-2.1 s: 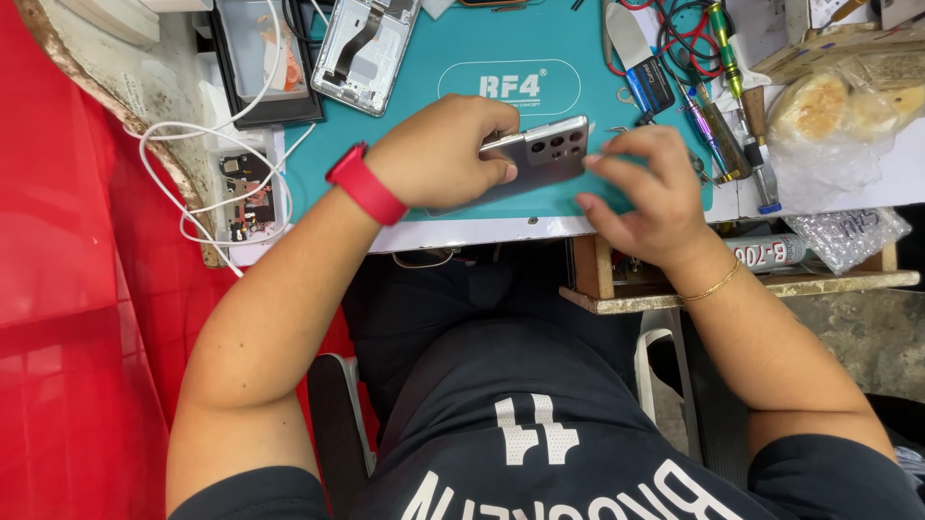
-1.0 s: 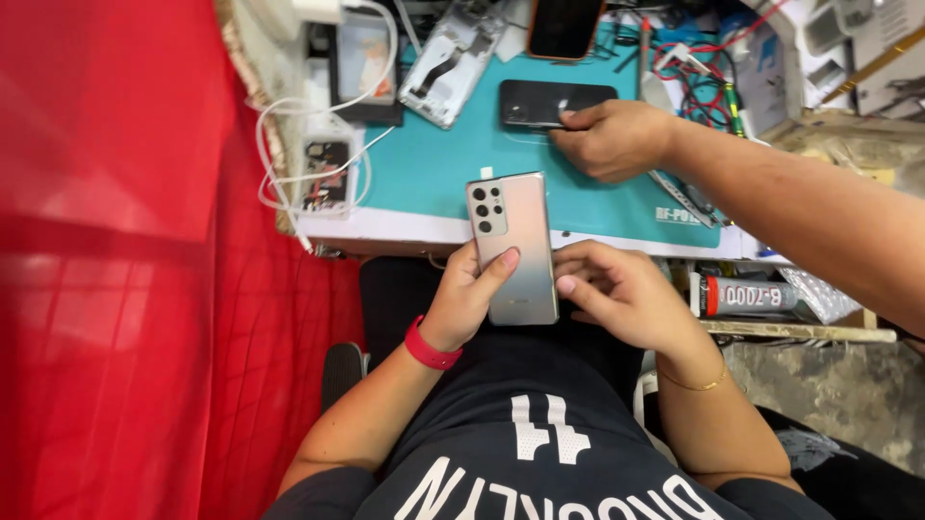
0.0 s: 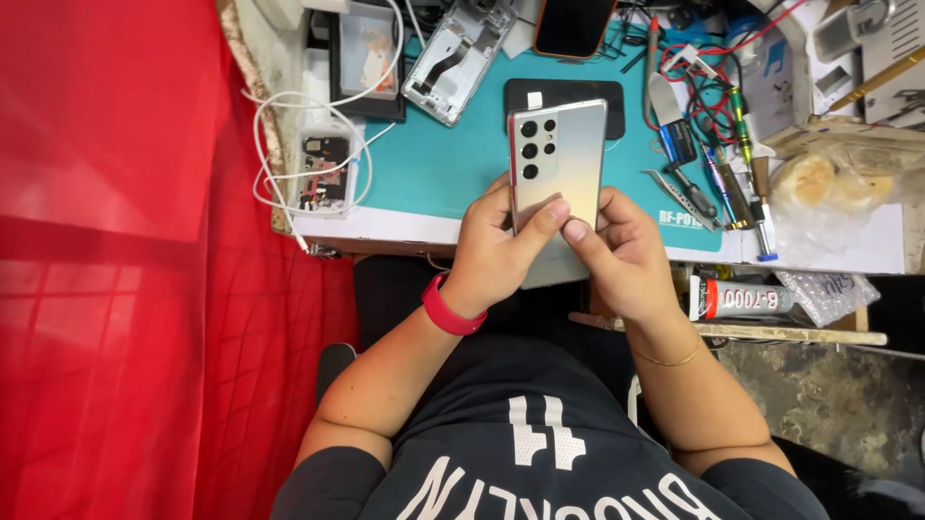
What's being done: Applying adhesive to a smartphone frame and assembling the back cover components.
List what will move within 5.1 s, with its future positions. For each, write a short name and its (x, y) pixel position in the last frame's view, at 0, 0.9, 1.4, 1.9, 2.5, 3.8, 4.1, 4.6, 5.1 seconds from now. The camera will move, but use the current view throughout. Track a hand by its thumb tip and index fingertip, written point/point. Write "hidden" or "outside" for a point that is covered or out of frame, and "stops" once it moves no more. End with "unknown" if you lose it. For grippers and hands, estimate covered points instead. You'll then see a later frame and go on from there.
silver Samsung smartphone: (558, 185) (611, 221) (644, 236) (633, 237) (624, 243) (575, 278) (574, 275) (538, 276) (547, 275)
left hand: (566, 199)/(557, 209) (591, 244)/(576, 258) (556, 243)/(570, 203) (529, 254)/(546, 267) (614, 251)/(605, 276) (599, 269)/(583, 262) (599, 270)/(579, 256) (552, 263)/(546, 263) (558, 266)/(530, 286)
right hand: (574, 224)/(570, 210) (610, 248)/(596, 241) (654, 251)/(631, 253) (647, 257)/(620, 251) (623, 267)/(616, 257) (574, 310)/(579, 305) (577, 305)/(582, 306) (723, 195)/(712, 191) (811, 156)/(812, 165)

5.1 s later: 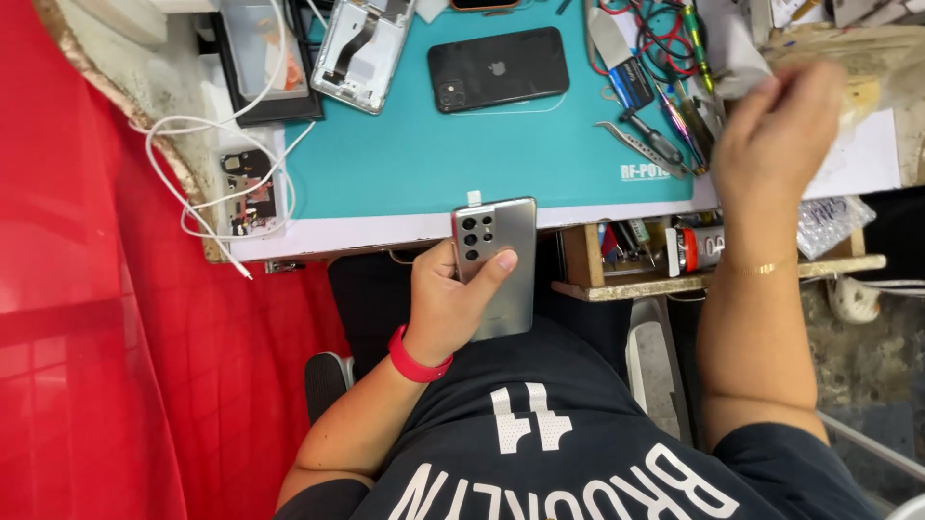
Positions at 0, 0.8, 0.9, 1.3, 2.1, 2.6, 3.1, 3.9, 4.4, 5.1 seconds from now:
silver Samsung smartphone: (499, 267) (521, 256) (526, 260) (518, 261) (525, 251) (547, 216) (558, 214) (547, 214) (555, 222) (546, 216)
crumpled white wipe: (740, 65) (615, 160) (590, 202) (562, 215) (574, 206) (614, 199) (640, 184) (536, 249) stops
left hand: (508, 255)/(483, 281) (533, 247)/(528, 244) (540, 243)/(531, 255) (535, 241)/(518, 265) (538, 251)/(540, 214) (535, 241)/(528, 202) (547, 255)/(543, 208) (535, 253)/(535, 204) (541, 259)/(543, 214) (535, 255)/(533, 213)
right hand: (776, 82)/(779, 91) (642, 174)/(649, 149) (613, 207)/(621, 191) (567, 188)/(563, 187) (581, 187)/(578, 168) (632, 184)/(634, 171) (665, 176)/(665, 159) (550, 251)/(524, 254) (560, 248)/(539, 242) (551, 229)/(535, 230)

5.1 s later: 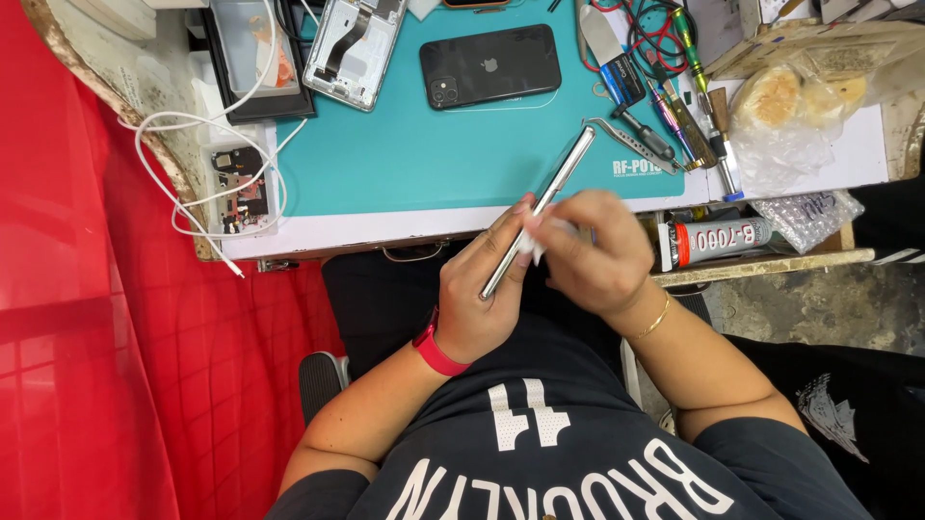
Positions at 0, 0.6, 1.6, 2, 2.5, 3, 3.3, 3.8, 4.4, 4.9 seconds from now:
silver Samsung smartphone: (541, 209) (532, 193) (533, 189) (522, 186) (518, 185) (515, 187) (516, 187) (512, 189) (513, 190) (547, 206)
crumpled white wipe: (532, 240) (562, 258) (544, 257) (568, 222) (508, 252) (502, 255) (539, 224) (604, 169) (690, 96) (700, 88)
clear screen protective film: hidden (532, 162) (525, 168) (516, 162) (511, 161) (509, 163) (508, 164) (505, 165) hidden hidden
left hand: (530, 248)/(528, 206) (523, 239)/(522, 204) (523, 244)/(521, 205) (515, 234)/(512, 194) (507, 231)/(507, 192) (505, 233)/(507, 193) (502, 233)/(506, 194) (501, 237)/(504, 195) (494, 238)/(487, 189) (509, 241)/(521, 190)
right hand: (546, 222)/(530, 223) (559, 220)/(549, 243) (505, 276)/(509, 241) (569, 216)/(541, 192) (506, 259)/(498, 253) (509, 254)/(501, 251) (503, 260)/(496, 258) (502, 256)/(497, 256) (695, 110)/(714, 60) (576, 205)/(578, 179)

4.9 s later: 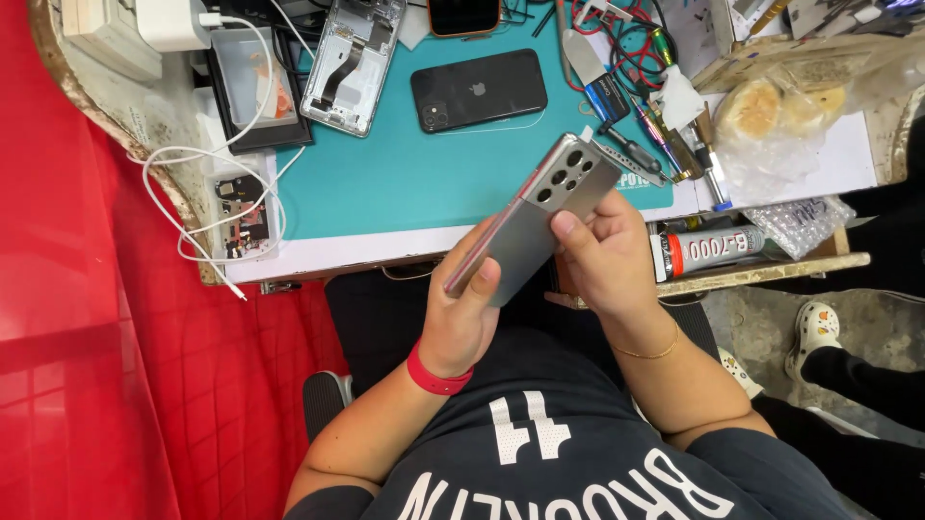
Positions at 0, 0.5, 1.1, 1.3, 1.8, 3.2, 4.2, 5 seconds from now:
silver Samsung smartphone: (532, 220) (559, 247) (549, 276) (536, 276) (512, 290) (495, 247) (412, 162) (364, 155)
clear screen protective film: hidden hidden hidden hidden hidden (495, 244) (481, 311) (483, 309)
left hand: (494, 254)/(505, 205) (540, 271)/(538, 243) (544, 295)/(527, 248) (551, 286)/(535, 246) (516, 244)/(501, 234) (447, 232)/(525, 208) (360, 166)/(438, 113) (309, 167)/(381, 90)
right hand: (562, 217)/(563, 192) (573, 252)/(569, 223) (561, 274)/(564, 266) (543, 291)/(555, 291) (531, 292)/(538, 289) (532, 155)/(529, 132) (556, 348)/(549, 353) (550, 330)/(544, 343)

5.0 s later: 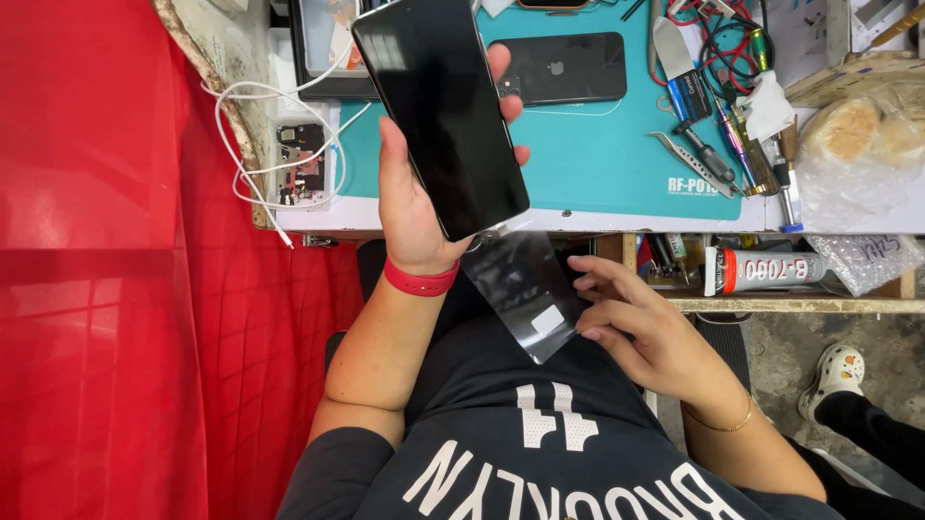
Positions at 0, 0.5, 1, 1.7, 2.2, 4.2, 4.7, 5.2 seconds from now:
silver Samsung smartphone: (441, 116) (422, 107) (412, 121) (512, 195) (529, 203) (464, 215) (468, 220) (463, 231)
clear screen protective film: (526, 293) (527, 288) (707, 267) outside (885, 205) stops
left hand: (386, 119)/(468, 51) (363, 110)/(424, 41) (359, 126)/(422, 64) (470, 177)/(533, 144) (486, 184)/(565, 151) (455, 197)/(463, 180) (469, 206)/(473, 179) (463, 218)/(471, 179)
right hand: (592, 325)/(583, 337) (591, 321)/(583, 326) (731, 277)/(744, 291) outside/(918, 202) (872, 252)/(885, 240) unknown

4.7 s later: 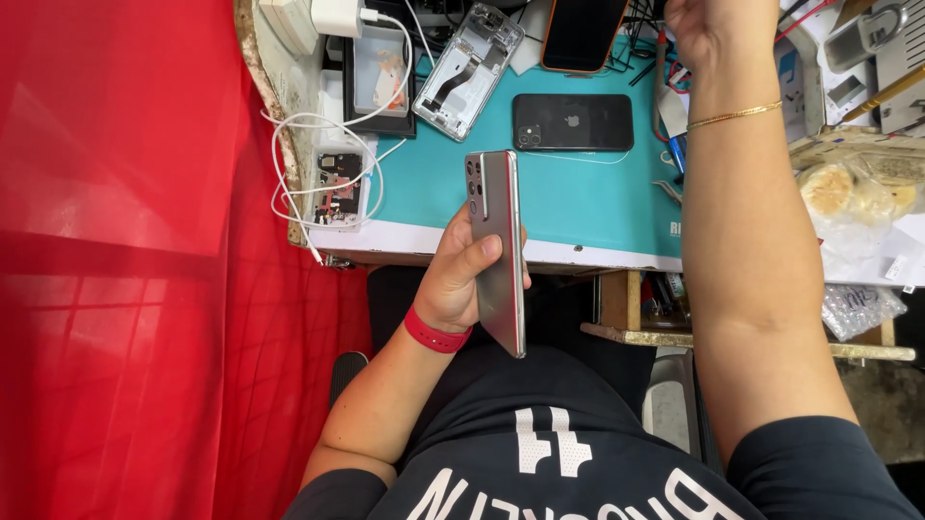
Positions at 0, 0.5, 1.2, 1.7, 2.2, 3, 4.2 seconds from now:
silver Samsung smartphone: (497, 251) (492, 261) (496, 250) (532, 245) (542, 249) (546, 250) (554, 303)
left hand: (500, 238)/(503, 215) (495, 248)/(500, 215) (496, 239)/(505, 208) (547, 247)/(534, 206) (555, 249)/(542, 213) (564, 245)/(546, 226) (566, 296)/(573, 257)

